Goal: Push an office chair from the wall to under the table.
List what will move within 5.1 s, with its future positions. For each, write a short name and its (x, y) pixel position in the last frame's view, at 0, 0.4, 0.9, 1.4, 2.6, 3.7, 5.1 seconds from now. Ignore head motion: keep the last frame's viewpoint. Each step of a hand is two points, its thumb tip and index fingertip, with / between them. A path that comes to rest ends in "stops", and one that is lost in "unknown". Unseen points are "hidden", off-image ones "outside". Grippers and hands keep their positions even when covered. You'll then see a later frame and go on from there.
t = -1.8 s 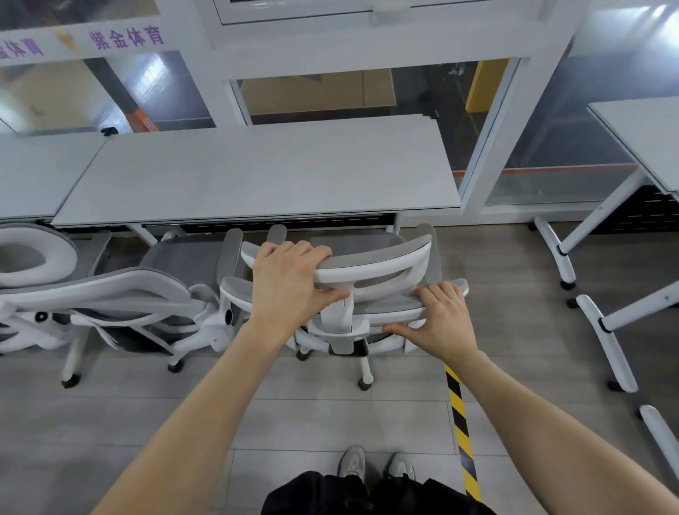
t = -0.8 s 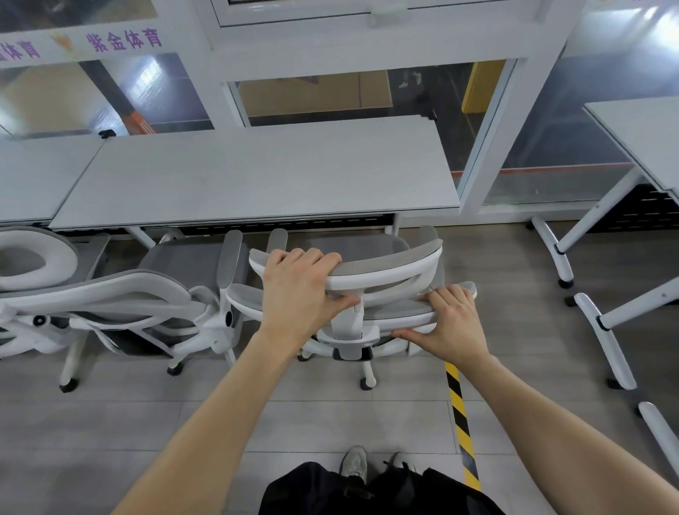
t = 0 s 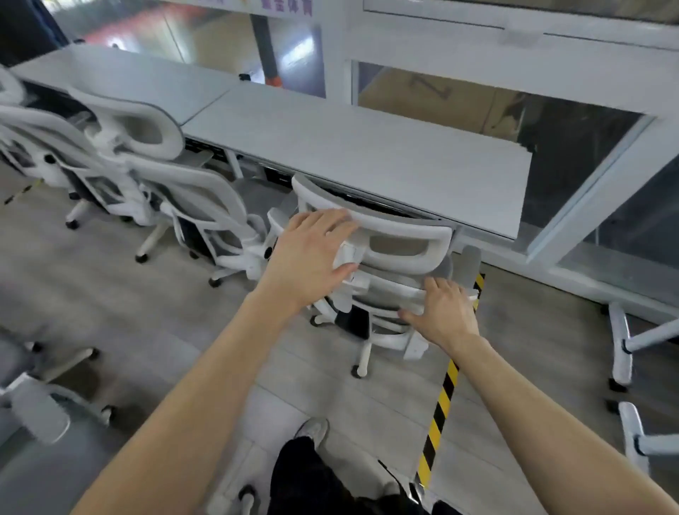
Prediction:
white and grey mesh office chair: (42, 446) (42, 446) (42, 446) outside outside outside (259, 486)
left hand: (355, 265)/(351, 223) (249, 450)/(226, 419) outside outside unknown
right hand: (398, 305)/(424, 291) (307, 412)/(319, 383) outside outside unknown

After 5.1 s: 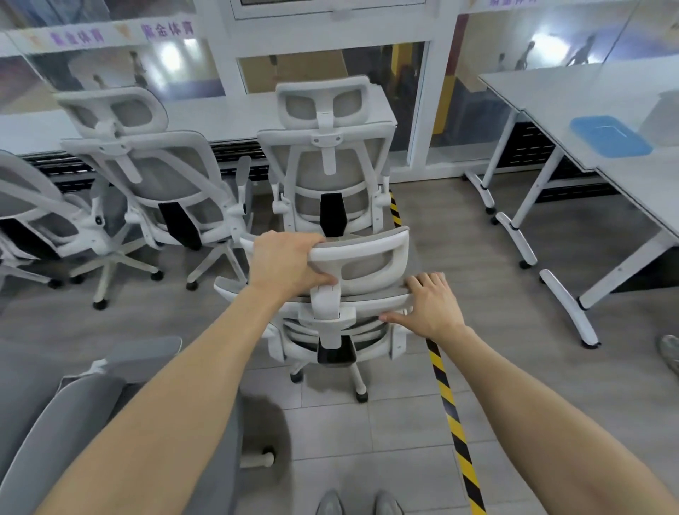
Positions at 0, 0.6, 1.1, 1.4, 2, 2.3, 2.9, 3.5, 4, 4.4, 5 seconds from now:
white and grey mesh office chair: (334, 308) (350, 350) (349, 348) (347, 350) (350, 342) (339, 353) stops
white and grey mesh office chair: (80, 435) (80, 435) (80, 435) (80, 435) (80, 435) (80, 435) (80, 435) (16, 443) (21, 471) outside outside
left hand: (341, 277)/(322, 252) (375, 333)/(351, 309) (383, 334)/(352, 309) (380, 339)/(351, 309) (377, 358)/(357, 301) (254, 451)/(238, 406) outside outside outside outside outside
right hand: (378, 314)/(408, 288) (417, 373)/(442, 346) (419, 372)/(445, 344) (418, 376)/(443, 346) (420, 377)/(439, 342) (395, 442)/(414, 416) outside outside outside outside outside

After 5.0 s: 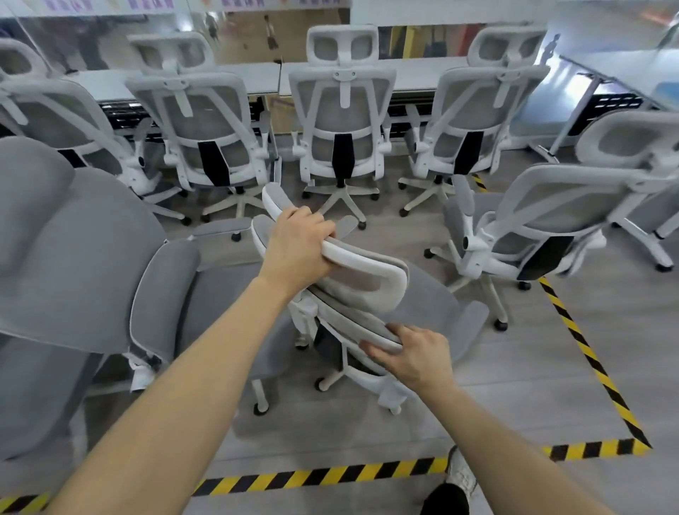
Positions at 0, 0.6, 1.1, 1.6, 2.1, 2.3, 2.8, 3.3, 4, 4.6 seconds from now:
white and grey mesh office chair: (552, 218) (552, 218) (552, 218) (552, 218) (552, 218) (552, 218) (552, 218) (552, 218) (552, 218) (573, 213)
white and grey mesh office chair: (355, 308) (329, 290) (324, 245) (330, 199) (329, 185) (332, 177) (357, 172) (390, 180) (415, 163) (394, 198)
left hand: (344, 259)/(325, 249) (283, 218)/(281, 213) (303, 172)/(302, 164) (338, 143)/(329, 128) (341, 130)/(322, 127) (342, 128)/(324, 125) (361, 131)/(343, 130) (385, 144)/(368, 147) (455, 131)/(446, 126) (445, 193)/(441, 180)
right hand: (365, 344)/(388, 337) (319, 303)/(344, 298) (344, 235)/(362, 232) (372, 182)/(386, 180) (360, 175)/(387, 175) (362, 171)/(386, 168) (382, 173)/(403, 170) (410, 193)/(431, 186) (472, 177)/(477, 172) (543, 184)/(539, 181)

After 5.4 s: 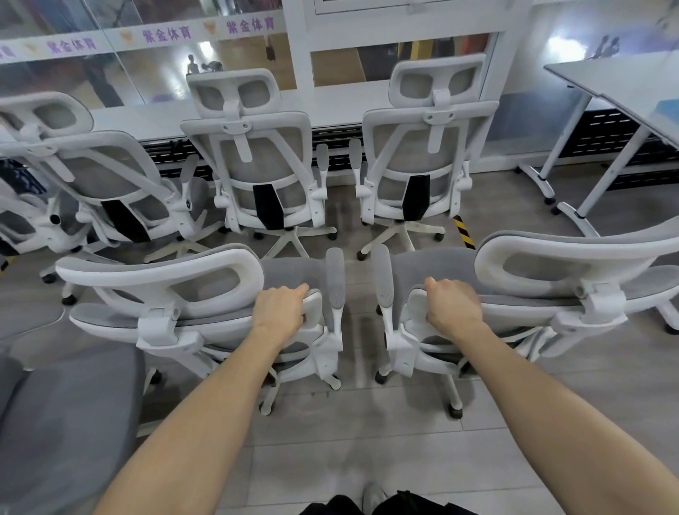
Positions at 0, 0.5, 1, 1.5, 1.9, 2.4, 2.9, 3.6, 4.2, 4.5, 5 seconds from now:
white and grey mesh office chair: (515, 310) (519, 311) (495, 321) (496, 340) (499, 339) (501, 319) (375, 343) stops
white and grey mesh office chair: (223, 329) (221, 327) (227, 322) (233, 330) (227, 341) (222, 323) (128, 354) stops
white and grey mesh office chair: (58, 419) (58, 419) (58, 419) (58, 419) (58, 419) (58, 419) (58, 419) (58, 419) outside outside outside
left hand: (295, 310)/(300, 293) (327, 294)/(303, 289) (342, 269)/(340, 262) (339, 286)/(340, 273) (338, 292)/(340, 276) (336, 259)/(337, 251) (259, 342)/(257, 333) outside outside outside outside
right hand: (442, 305)/(437, 296) (408, 285)/(428, 286) (390, 268)/(392, 265) (384, 284)/(381, 277) (383, 287)/(379, 276) (389, 267)/(389, 264) (336, 329)/(341, 328) outside outside outside outside

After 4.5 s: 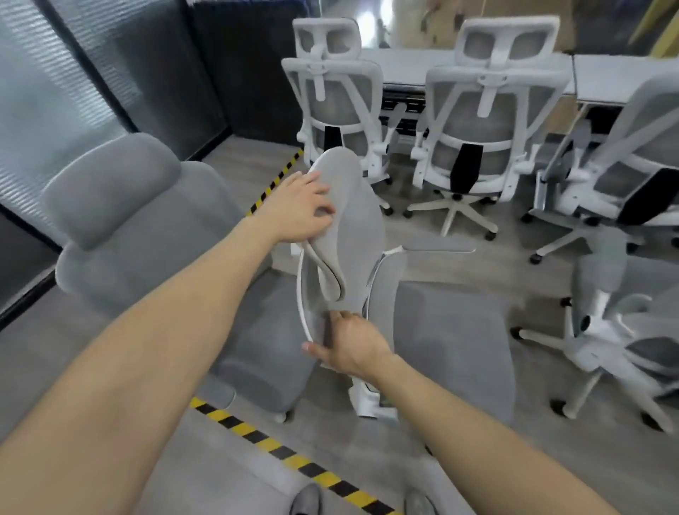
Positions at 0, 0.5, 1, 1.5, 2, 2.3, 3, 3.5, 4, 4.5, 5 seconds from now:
white and grey mesh office chair: (371, 287) (341, 303) (364, 366) (379, 384) (394, 296) (402, 249) (442, 217) (482, 208) (485, 218) (478, 222) (496, 226)
left hand: (331, 215)/(333, 216) (337, 223)/(344, 233) (383, 290)/(374, 286) (388, 338)/(359, 307) (430, 247)/(389, 234) (441, 199)/(396, 198) (463, 168)/(442, 167) (500, 161)/(476, 161) (491, 174)/(474, 172) (491, 184)/(475, 181) (541, 177)/(502, 149)
right hand: (307, 342)/(337, 324) (310, 343)/(333, 325) (386, 414)/(397, 395) (404, 411)/(447, 419) (435, 323)/(470, 327) (442, 272)/(476, 267) (474, 235)/(501, 224) (507, 224)/(534, 219) (511, 233)/(538, 229) (512, 244)/(541, 238) (551, 237)/(563, 223)

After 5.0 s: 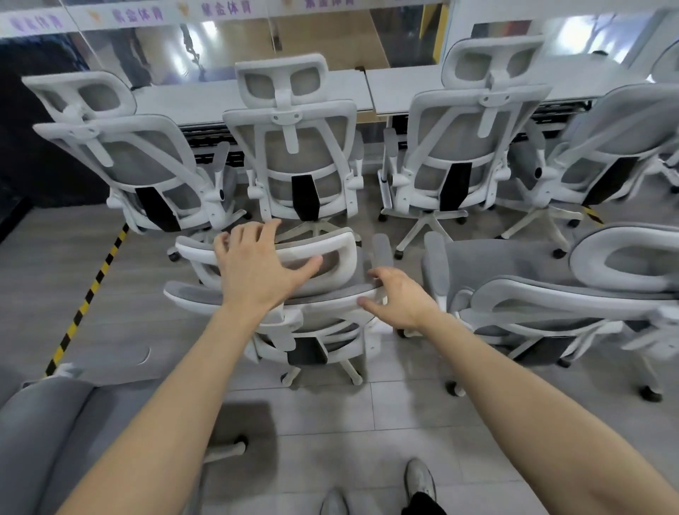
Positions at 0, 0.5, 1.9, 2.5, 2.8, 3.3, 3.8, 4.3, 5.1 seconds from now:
white and grey mesh office chair: (552, 308) (566, 305) (562, 307) (524, 310) (519, 314) (520, 314) (529, 302) (534, 308) (534, 308)
white and grey mesh office chair: (302, 310) (300, 307) (305, 310) (307, 290) (303, 299) (301, 301) (309, 295) (333, 301) (287, 333)
left hand: (319, 258)/(279, 229) (405, 300)/(386, 277) (403, 284)/(378, 280) (398, 270)/(392, 254) (385, 286)/(385, 260) (386, 292)/(387, 258) (401, 273)/(387, 268) (376, 227)/(360, 215) (267, 307)/(239, 289)
right hand: (360, 300)/(371, 274) (497, 298)/(501, 278) (492, 288)/(493, 283) (435, 266)/(430, 256) (422, 269)/(424, 260) (421, 272)/(421, 261) (436, 257)/(437, 252) (408, 290)/(406, 276) (339, 331)/(359, 314)

